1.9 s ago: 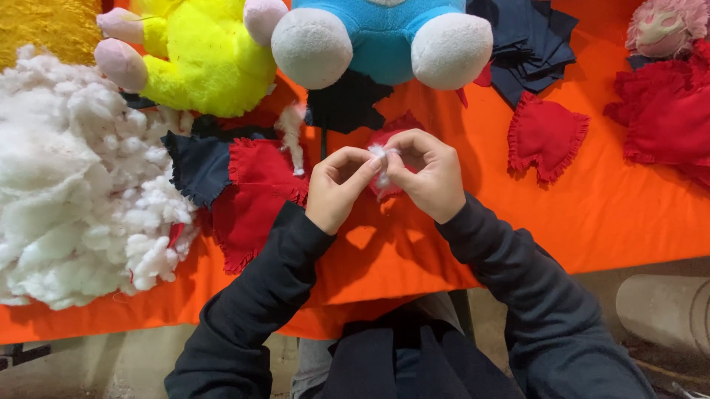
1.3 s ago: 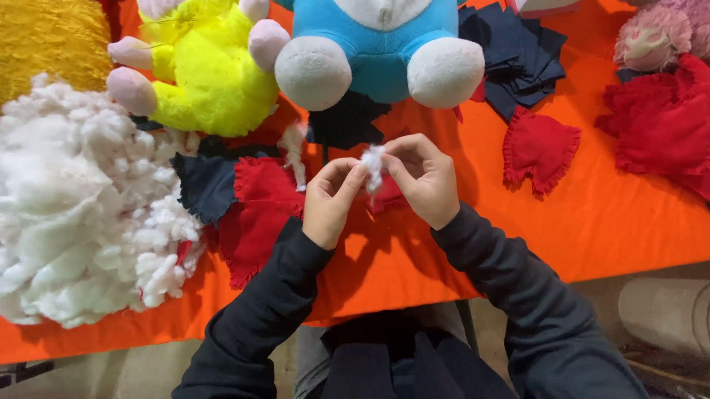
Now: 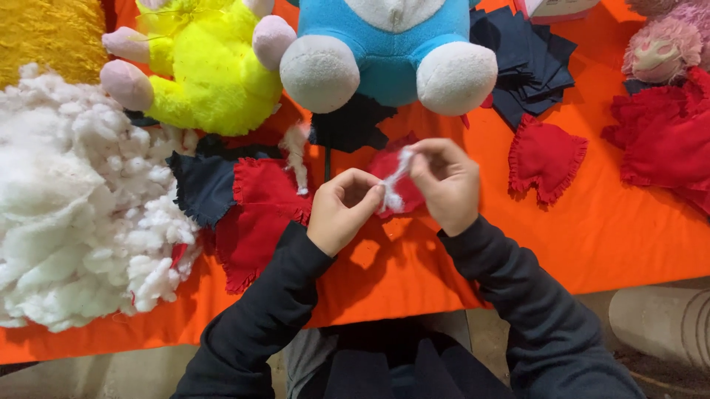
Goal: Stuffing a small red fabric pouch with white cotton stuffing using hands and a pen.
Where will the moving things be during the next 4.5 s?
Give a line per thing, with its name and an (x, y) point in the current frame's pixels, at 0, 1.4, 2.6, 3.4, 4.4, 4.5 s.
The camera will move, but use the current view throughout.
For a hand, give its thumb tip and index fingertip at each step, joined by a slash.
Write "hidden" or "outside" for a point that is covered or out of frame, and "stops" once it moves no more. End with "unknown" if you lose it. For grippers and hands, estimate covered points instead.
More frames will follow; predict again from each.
small tuft of white cotton: (395, 181) (420, 146) (391, 177) (377, 175) (372, 174) (379, 174)
left hand: (384, 190)/(386, 185) (345, 168)/(353, 167) (378, 183)/(373, 163) stops
right hand: (414, 155)/(410, 144) (445, 142)/(444, 136) (420, 158)/(419, 150) (383, 182)/(378, 171) (378, 181)/(376, 173) (386, 177)/(388, 171)

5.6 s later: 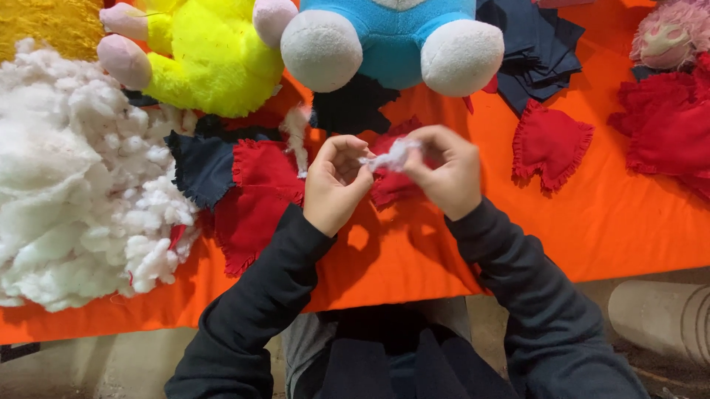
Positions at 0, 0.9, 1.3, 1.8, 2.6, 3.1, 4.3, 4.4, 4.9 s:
small tuft of white cotton: (392, 156) (379, 151) (402, 145) (383, 160) (387, 153) (378, 156) (382, 154) (380, 153) (385, 157)
left hand: (372, 168)/(364, 144) (379, 162)/(360, 136) (383, 168)/(369, 145) (382, 160)/(380, 149) (376, 156)/(376, 150) (375, 158)/(371, 143) (377, 165)/(373, 150) (375, 165)/(372, 148) (380, 171)/(377, 145)
right hand: (409, 150)/(407, 140) (384, 158)/(384, 143) (420, 135)/(421, 130) (383, 165)/(384, 147) (392, 152)/(394, 144) (399, 153)/(398, 145) (399, 155)/(403, 138) (397, 153)/(393, 131) (403, 152)/(402, 140)

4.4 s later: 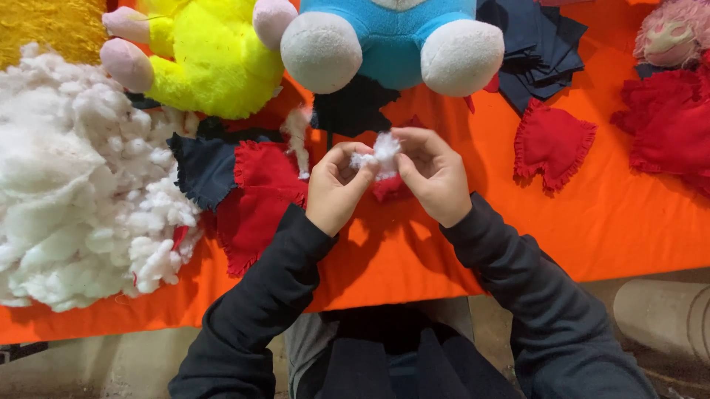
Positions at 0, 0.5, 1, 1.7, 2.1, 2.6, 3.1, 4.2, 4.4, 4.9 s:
small tuft of white cotton: (380, 154) (385, 158) (369, 156) (367, 156) (393, 147) (375, 162) (386, 154) (440, 131) (449, 133) (438, 134)
small red fabric pouch: (394, 177) (394, 177) (394, 177) (394, 177) (394, 177) (394, 177) (394, 177) (409, 161) (405, 158) (371, 134)
left hand: (375, 166)/(372, 149) (380, 172)/(377, 146) (377, 160)/(373, 145) (376, 161)/(365, 150) (376, 161)/(362, 145) (379, 163)/(367, 129) (380, 164)/(369, 143) (398, 197)/(388, 168) (379, 179)/(382, 163) (325, 145)/(328, 133)
right hand: (397, 154)/(393, 132) (403, 153)/(402, 141) (387, 161)/(384, 154) (375, 170)/(378, 152) (416, 136)/(418, 123) (382, 167)/(382, 160) (399, 152)/(402, 133) (447, 124)/(448, 109) (456, 129)/(450, 108) (433, 137)/(437, 112)

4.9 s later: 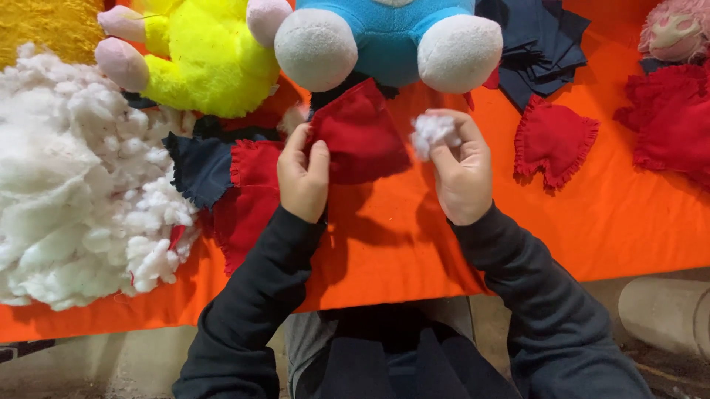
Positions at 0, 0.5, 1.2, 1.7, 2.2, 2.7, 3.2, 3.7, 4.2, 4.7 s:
small tuft of white cotton: (434, 133) (407, 152) (419, 149) (394, 167) (402, 165) (411, 180) hidden hidden hidden hidden
small red fabric pouch: (358, 135) (362, 151) (370, 149) (354, 145) (354, 151) (380, 139) (330, 139) (342, 148) (347, 150) (349, 150)
left hand: (320, 145)/(323, 133) (323, 149)/(335, 134) (367, 160)/(366, 167) (371, 163)/(368, 160) (386, 174)/(380, 170) (400, 185)/(395, 163) (353, 163)/(355, 150) (364, 168)/(354, 148) (379, 148)/(366, 137) (363, 144)/(351, 142)
right hand: (428, 136)/(432, 110) (407, 157)/(390, 143) (402, 145)/(398, 140) (394, 166)/(398, 160) (397, 157)/(393, 149) (416, 156)/(406, 168) (376, 177)/(383, 158) (382, 182)/(361, 165) (378, 172)/(357, 157) (356, 209)/(343, 181)

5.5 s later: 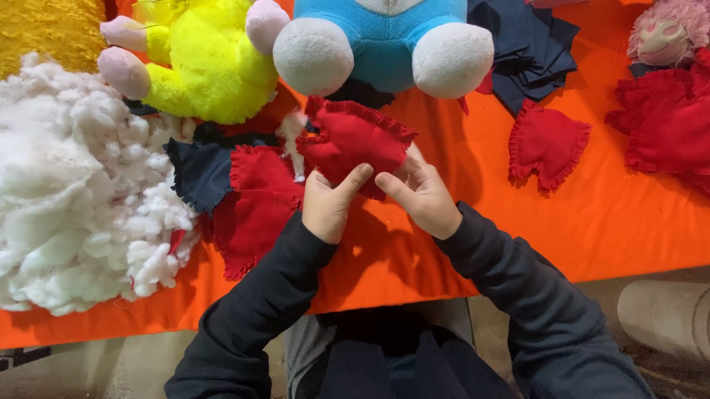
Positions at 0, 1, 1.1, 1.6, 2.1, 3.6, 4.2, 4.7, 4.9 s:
small red fabric pouch: (355, 143) (356, 156) (361, 161) (375, 167) (380, 151) (374, 138) (377, 137) (367, 136) (367, 133)
left hand: (373, 160)/(360, 147) (389, 163)/(364, 145) (399, 171)/(368, 149) (385, 175)/(371, 136) (373, 158)/(359, 143) (385, 161)/(379, 161) (379, 163)/(375, 170) (387, 173)/(377, 172) (384, 170)/(375, 168)
right hand: (372, 174)/(362, 150) (382, 177)/(359, 161) (384, 177)/(362, 162) (382, 172)/(380, 162) (391, 158)/(390, 142) (388, 163)/(381, 160) (390, 160)/(378, 157) (388, 158)/(381, 157) (382, 165)/(379, 157)

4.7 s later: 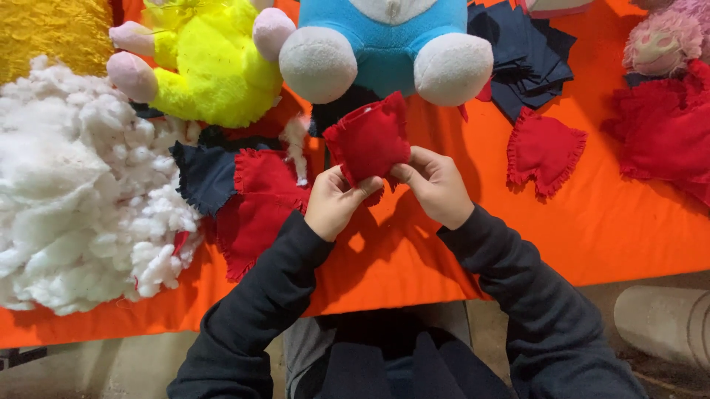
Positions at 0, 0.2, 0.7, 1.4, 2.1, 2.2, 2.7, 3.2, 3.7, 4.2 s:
small red fabric pouch: (369, 141) (370, 138) (380, 137) (395, 153) (381, 170) (380, 171) (378, 174) (382, 180) (383, 189) (378, 174)
left hand: (389, 177)/(379, 175) (386, 174)/(377, 171) (381, 169)/(375, 163) (380, 171)/(378, 165) (396, 185)/(383, 163) (395, 181)/(382, 165) (390, 181)/(380, 165) (387, 192)/(387, 169) (389, 200)/(393, 177) (385, 173)/(378, 160)
right hand: (389, 162)/(383, 161) (384, 169)/(381, 161) (387, 172)/(387, 163) (384, 170)/(383, 160) (394, 164)/(397, 148) (392, 171)/(416, 132) (395, 173)/(402, 162) (383, 194)/(389, 187) (379, 203)/(388, 197) (385, 176)/(389, 170)

